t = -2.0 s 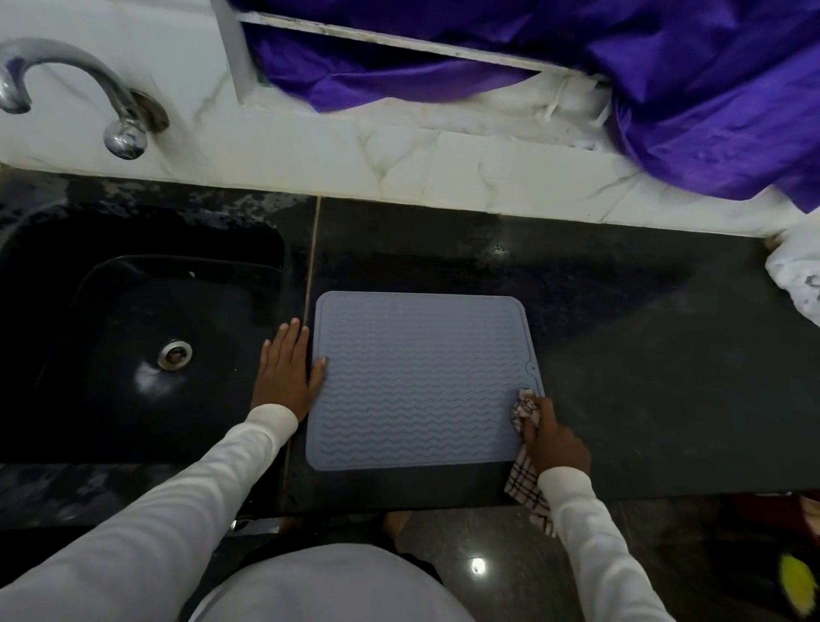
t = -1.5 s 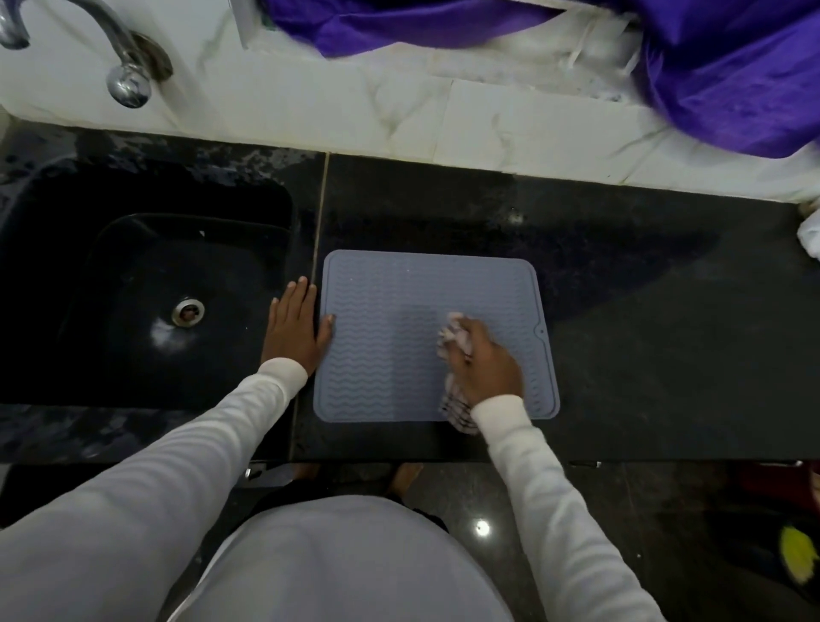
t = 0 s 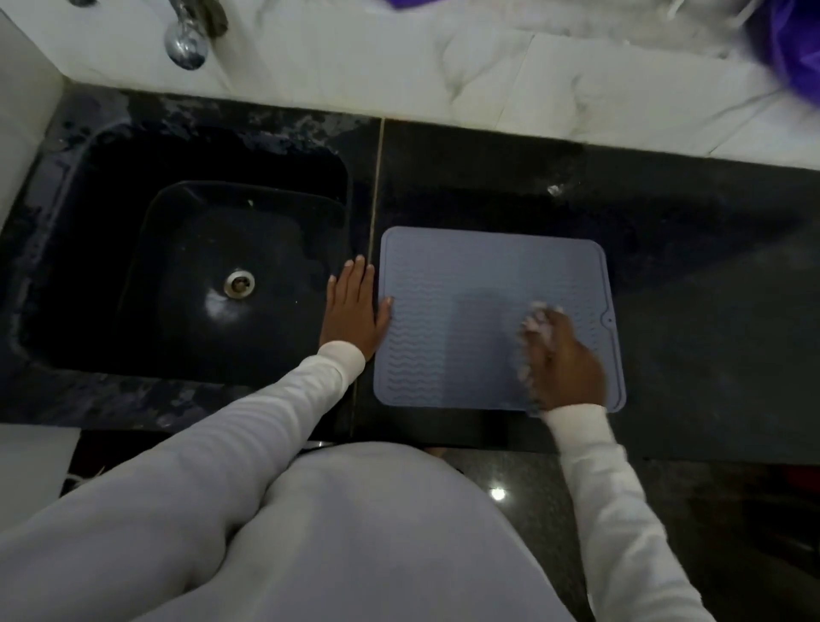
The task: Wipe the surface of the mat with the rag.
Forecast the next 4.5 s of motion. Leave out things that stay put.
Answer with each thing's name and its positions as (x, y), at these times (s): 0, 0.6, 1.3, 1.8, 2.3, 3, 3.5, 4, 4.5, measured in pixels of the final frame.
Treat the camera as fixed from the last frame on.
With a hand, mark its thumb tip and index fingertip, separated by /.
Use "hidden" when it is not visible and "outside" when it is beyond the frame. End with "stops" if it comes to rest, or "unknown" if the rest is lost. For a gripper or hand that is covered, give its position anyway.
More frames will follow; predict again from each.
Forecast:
checkered cloth rag: (533, 355) (457, 407) (570, 386) (492, 382) (612, 394) (605, 294) (603, 307) (605, 346) (625, 400)
left hand: (386, 297)/(367, 267) (388, 297)/(369, 267) (390, 296)/(377, 267) (388, 309)/(386, 274) (398, 307)/(391, 267) (548, 274)/(567, 247) (579, 294)/(583, 242) stops
right hand: (532, 330)/(545, 309) (448, 394)/(457, 354) (561, 360)/(569, 335) (482, 363)/(473, 321) (611, 352)/(618, 329) (603, 261)/(607, 238) (600, 272)/(604, 251) (602, 326)/(607, 302) (616, 397)/(625, 360)

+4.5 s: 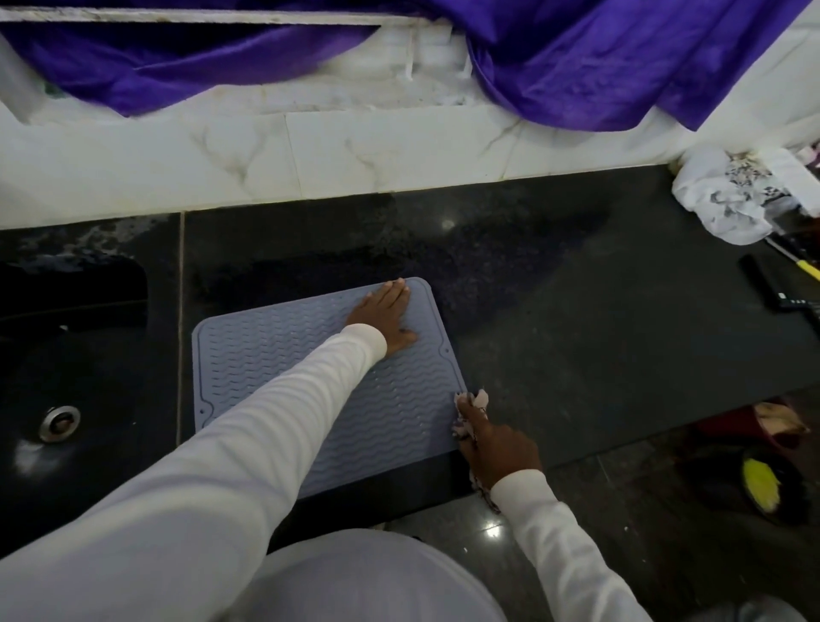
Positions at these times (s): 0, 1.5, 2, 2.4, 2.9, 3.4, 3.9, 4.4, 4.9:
checkered cloth rag: (470, 430) (209, 337) (219, 368) (211, 394) (206, 388) (214, 414) (208, 471) (224, 519) (331, 494)
left hand: (413, 330)/(405, 285) (181, 349)/(184, 317) (184, 359)/(191, 321) (184, 358)/(189, 320) (182, 351)/(188, 322) (193, 352)/(197, 321) stops
right hand: (461, 430)/(461, 389) (191, 331)/(208, 311) (191, 358)/(194, 324) (198, 402)/(193, 369) (198, 399)/(191, 367) (209, 432)/(200, 395) (199, 493)/(201, 436) (224, 536)/(206, 505) (325, 521)/(314, 495)

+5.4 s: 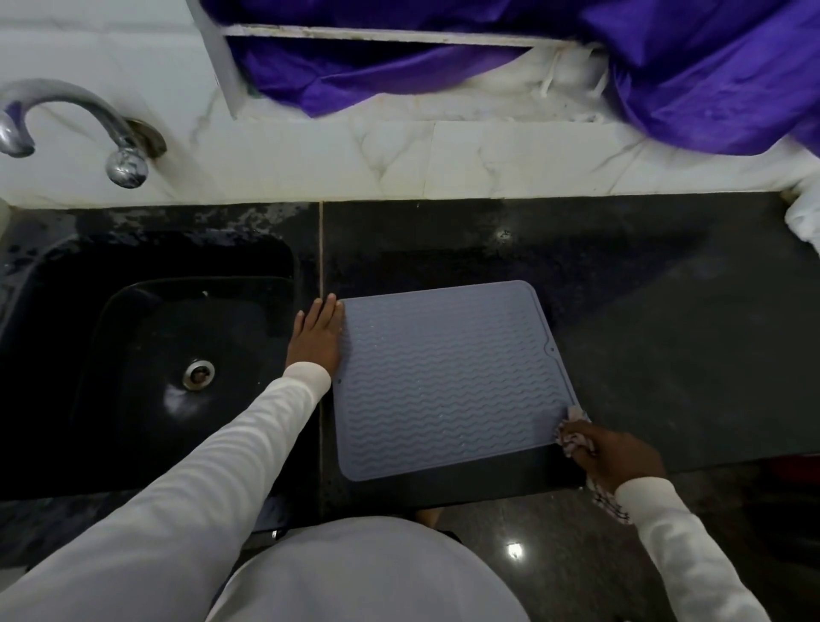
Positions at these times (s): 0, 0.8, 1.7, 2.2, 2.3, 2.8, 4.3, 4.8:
checkered cloth rag: (584, 459) (411, 376) (345, 323) (357, 336) (368, 344) (470, 327) (504, 373) (509, 352)
left hand: (330, 329)/(335, 298) (337, 339)/(334, 301) (349, 343)/(336, 304) (344, 344)/(331, 305) (345, 343)/(331, 304) (335, 341)/(331, 301) (334, 313)/(339, 285) (503, 384)/(501, 362)
right hand: (568, 449)/(562, 430) (421, 404)/(406, 356) (344, 332)/(349, 297) (359, 325)/(356, 289) (370, 320)/(363, 285) (488, 297)/(474, 264) (509, 344)/(515, 324) (516, 334)/(529, 306)

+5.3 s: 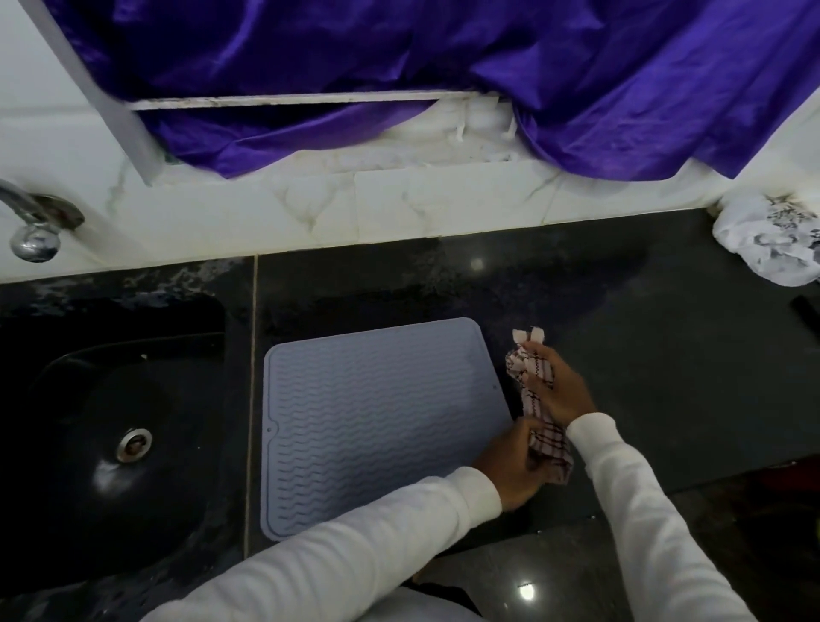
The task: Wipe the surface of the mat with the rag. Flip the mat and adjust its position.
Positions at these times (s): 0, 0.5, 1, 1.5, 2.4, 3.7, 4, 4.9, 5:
grey silicone drying mat: (382, 418) (382, 418) (387, 421) (380, 415) (353, 295) (354, 304) stops
checkered cloth rag: (538, 405) (526, 382) (557, 405) stops
left hand: (562, 463)/(555, 427) (384, 412)/(390, 406) (280, 427)/(268, 401) (284, 424)/(282, 392) (262, 293)/(252, 268) (256, 357)/(257, 324) (264, 355)/(267, 326) (266, 372)/(269, 353) (265, 372)/(267, 354)
right hand: (525, 374)/(524, 342) (520, 378)/(524, 355) (486, 385)/(491, 374) (479, 370)/(468, 343) (437, 268)/(427, 251) (458, 309)/(450, 296) (462, 310)/(455, 297) (460, 329)/(462, 312) (463, 332)/(462, 314)

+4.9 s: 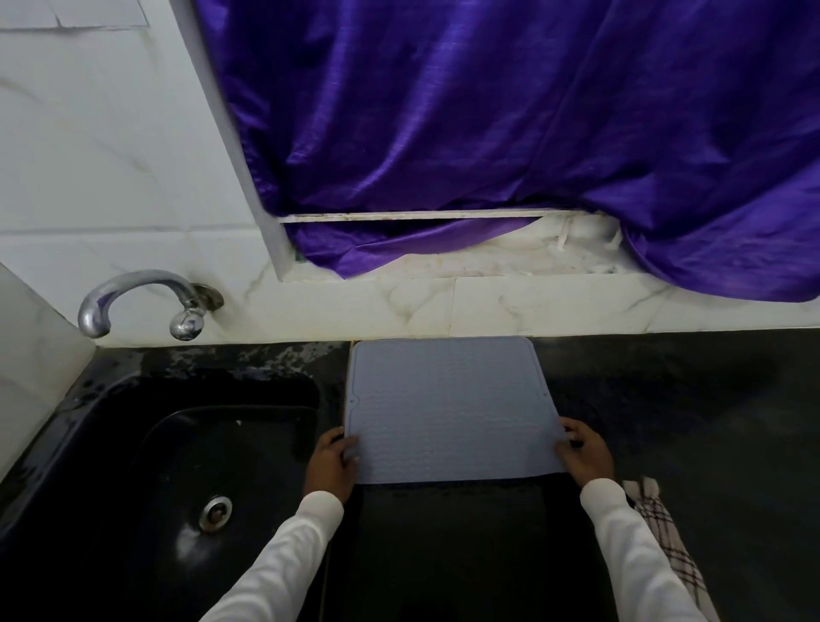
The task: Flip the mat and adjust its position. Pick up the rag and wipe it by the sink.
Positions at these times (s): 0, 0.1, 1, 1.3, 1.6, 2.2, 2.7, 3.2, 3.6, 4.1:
checkered cloth rag: (669, 545) (669, 545) (669, 545) (669, 545) (669, 545) (629, 554) (531, 442) (225, 433) (7, 513) (31, 540)
left hand: (351, 464)/(356, 444) (351, 465)/(355, 446) (351, 471)/(355, 449) (374, 484)/(385, 460) (519, 486)/(541, 455) (644, 534)/(664, 537) (517, 457)/(521, 436) (155, 499)/(143, 471) outside outside
right hand: (555, 445)/(558, 425) (559, 449)/(558, 428) (568, 455)/(561, 442) (566, 474)/(564, 444) (613, 506)/(620, 472) (671, 604)/(696, 583) (584, 480)/(570, 451) (232, 438)/(209, 428) outside outside

